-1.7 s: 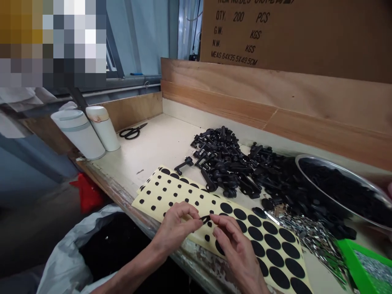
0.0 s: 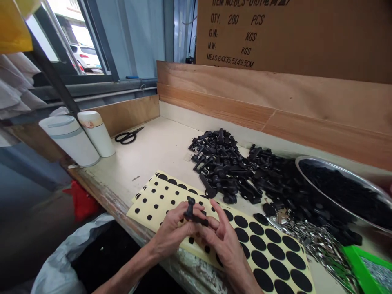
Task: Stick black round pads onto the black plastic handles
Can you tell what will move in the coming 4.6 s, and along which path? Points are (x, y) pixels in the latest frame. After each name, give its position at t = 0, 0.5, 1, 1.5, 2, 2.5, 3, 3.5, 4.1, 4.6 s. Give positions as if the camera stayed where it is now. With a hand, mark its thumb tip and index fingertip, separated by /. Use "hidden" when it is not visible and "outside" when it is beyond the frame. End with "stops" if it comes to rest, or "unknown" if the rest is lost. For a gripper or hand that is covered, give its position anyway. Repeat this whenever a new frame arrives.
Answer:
black plastic handle: (197, 216) (188, 205) (188, 204) (188, 204) (188, 204) (188, 204) (190, 204) (188, 207) (179, 218) hidden
black ring-shaped adhesive pad: hidden (210, 212) (197, 218) (197, 218) (196, 218) (196, 218) (197, 220) (196, 219) (187, 234) hidden
left hand: (199, 220)/(204, 217) (192, 202)/(195, 206) (192, 201)/(196, 208) (192, 201)/(197, 207) (192, 202)/(196, 209) (193, 203)/(197, 206) (197, 214)/(197, 208) (195, 217)/(195, 208) (194, 222)/(191, 220) (139, 233)/(139, 218)
right hand: (206, 221)/(213, 200) (217, 214)/(217, 225) (206, 218)/(207, 232) (204, 218)/(203, 230) (204, 217)/(203, 230) (203, 217)/(202, 230) (203, 219)/(204, 231) (205, 219)/(210, 215) (192, 226)/(194, 234) (236, 220)/(235, 220)

